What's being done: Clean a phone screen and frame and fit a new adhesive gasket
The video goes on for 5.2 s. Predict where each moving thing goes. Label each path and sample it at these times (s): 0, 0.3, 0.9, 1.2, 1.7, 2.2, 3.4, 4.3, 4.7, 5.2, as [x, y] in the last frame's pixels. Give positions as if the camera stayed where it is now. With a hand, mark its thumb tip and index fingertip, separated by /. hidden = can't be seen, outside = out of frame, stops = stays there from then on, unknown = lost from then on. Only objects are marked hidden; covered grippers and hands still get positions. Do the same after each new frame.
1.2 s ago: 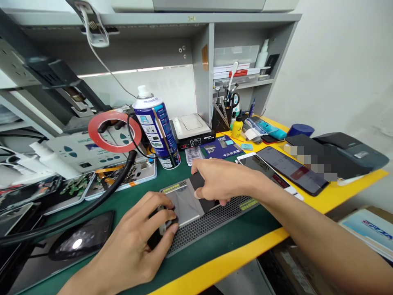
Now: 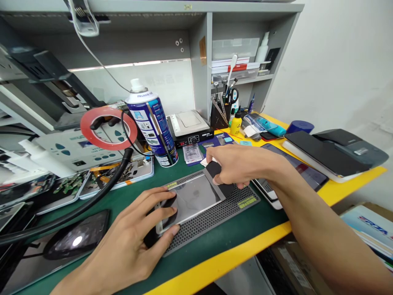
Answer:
black squeegee card with grey felt edge: [220, 178] [223, 178] [196, 190] [191, 193] [186, 198] [200, 191] [195, 189] [205, 187] [211, 177] [215, 174]
right hand: [219, 184]/[208, 163] [218, 180]/[211, 165] [187, 182]/[184, 169] [180, 193]/[182, 174] [178, 195]/[174, 180] [189, 193]/[187, 177] [184, 185]/[179, 173] [199, 189]/[193, 176] [210, 180]/[202, 168] [213, 172]/[206, 164]

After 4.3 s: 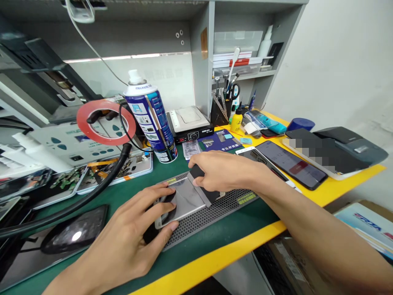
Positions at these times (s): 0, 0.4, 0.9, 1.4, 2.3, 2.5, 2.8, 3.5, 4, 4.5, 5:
black squeegee card with grey felt edge: [204, 184] [211, 173] [215, 170] [207, 162] [197, 190] [192, 194] [181, 196] [178, 199] [168, 204] [165, 202] [159, 202]
left hand: [172, 227]/[177, 210] [171, 227]/[176, 210] [171, 226]/[177, 209] [171, 226]/[176, 210] [170, 224]/[177, 212] [170, 224]/[177, 211] [169, 224]/[177, 211] [171, 240]/[178, 232] [181, 251]/[176, 233] stops
right hand: [198, 185]/[193, 173] [209, 176]/[202, 164] [212, 169]/[206, 160] [205, 161]/[194, 156] [196, 183]/[187, 193] [194, 185]/[181, 197] [187, 187]/[172, 198] [185, 189]/[170, 200] [175, 190]/[163, 205] [172, 190]/[159, 203] [164, 191]/[152, 201]

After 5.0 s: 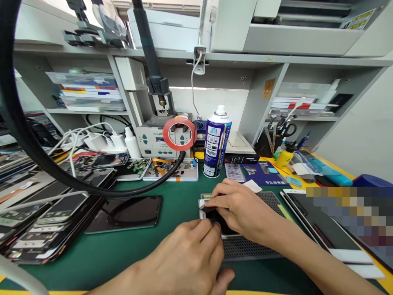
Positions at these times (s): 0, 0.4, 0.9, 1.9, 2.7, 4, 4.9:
black squeegee card with grey felt edge: [211, 211] [209, 207] [231, 207] [226, 208] [228, 209] [216, 212] [229, 205]
left hand: [232, 269]/[223, 249] [230, 269]/[226, 247] [232, 266]/[230, 244] [232, 263]/[231, 245] outside/[289, 242] outside/[287, 247] outside/[280, 274]
right hand: [217, 203]/[204, 209] [213, 199]/[200, 202] [226, 202]/[233, 209] [224, 204]/[226, 209] [226, 205]/[231, 208] [216, 209]/[223, 214] [234, 205]/[233, 208]

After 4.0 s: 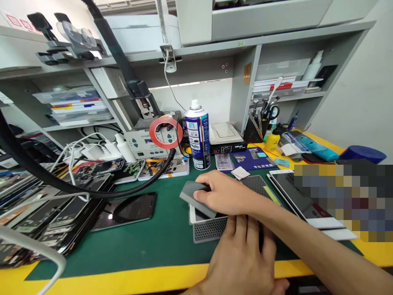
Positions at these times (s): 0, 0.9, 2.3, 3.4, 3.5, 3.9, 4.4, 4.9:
black squeegee card with grey felt edge: [198, 199] [213, 192] [212, 196] [217, 205] [220, 205] [233, 210] [223, 193] [243, 203]
left hand: [293, 281]/[267, 222] [254, 264]/[251, 244] [197, 219]/[201, 195] stops
right hand: [198, 197]/[204, 200] [218, 192]/[216, 194] [216, 197]/[209, 202] [220, 200]/[205, 202] [222, 200]/[208, 204] [236, 204]/[221, 209] [228, 188]/[209, 188] [249, 195]/[229, 202]

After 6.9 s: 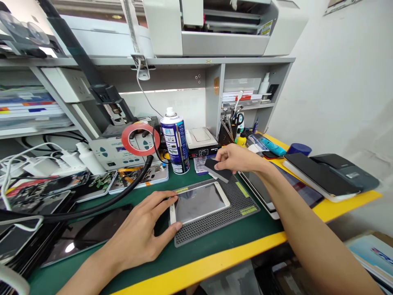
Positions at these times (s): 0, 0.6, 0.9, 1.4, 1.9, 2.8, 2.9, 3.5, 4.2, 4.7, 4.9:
black squeegee card with grey felt edge: [219, 170] [197, 195] [186, 195] [192, 200] [183, 200] [182, 197] [180, 198] [179, 198] [171, 216] [183, 190] [181, 194]
left hand: [177, 223]/[179, 197] [177, 224]/[179, 198] [176, 224]/[179, 198] [226, 266]/[210, 223] [233, 248]/[208, 213] [235, 240]/[209, 213] [234, 241]/[208, 213] [262, 243]/[230, 209] [260, 242]/[231, 207] [258, 243]/[231, 211] [261, 254]/[236, 216]
right hand: [217, 169]/[219, 167] [202, 190]/[193, 196] [193, 191]/[181, 195] [194, 192]/[183, 197] [186, 193]/[176, 198] [177, 192]/[183, 190] [175, 193]/[182, 191] [176, 192]/[183, 191] [166, 213]/[174, 209] [184, 186]/[182, 188] [186, 191]/[182, 196]

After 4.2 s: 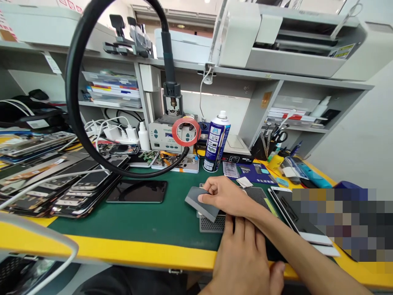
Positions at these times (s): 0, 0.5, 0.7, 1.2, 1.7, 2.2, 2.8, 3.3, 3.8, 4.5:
black squeegee card with grey felt edge: [203, 203] [217, 185] [215, 187] [216, 188] [218, 196] [219, 206] [229, 188] [231, 192] [232, 200] [244, 221]
left hand: [289, 263]/[259, 218] [287, 262]/[258, 221] [290, 273]/[265, 228] [207, 218]/[203, 188] [207, 216]/[206, 187] [206, 217]/[206, 187] [205, 215]/[206, 187] [206, 215]/[210, 190] [208, 207]/[212, 193] [210, 209]/[213, 193]
right hand: [199, 199]/[206, 198] [219, 181]/[216, 183] [219, 187]/[215, 189] [220, 188]/[215, 191] [225, 198]/[214, 200] [229, 208]/[222, 215] [238, 189]/[230, 194] [238, 194]/[229, 195] [240, 199]/[229, 198] [257, 225]/[241, 221]

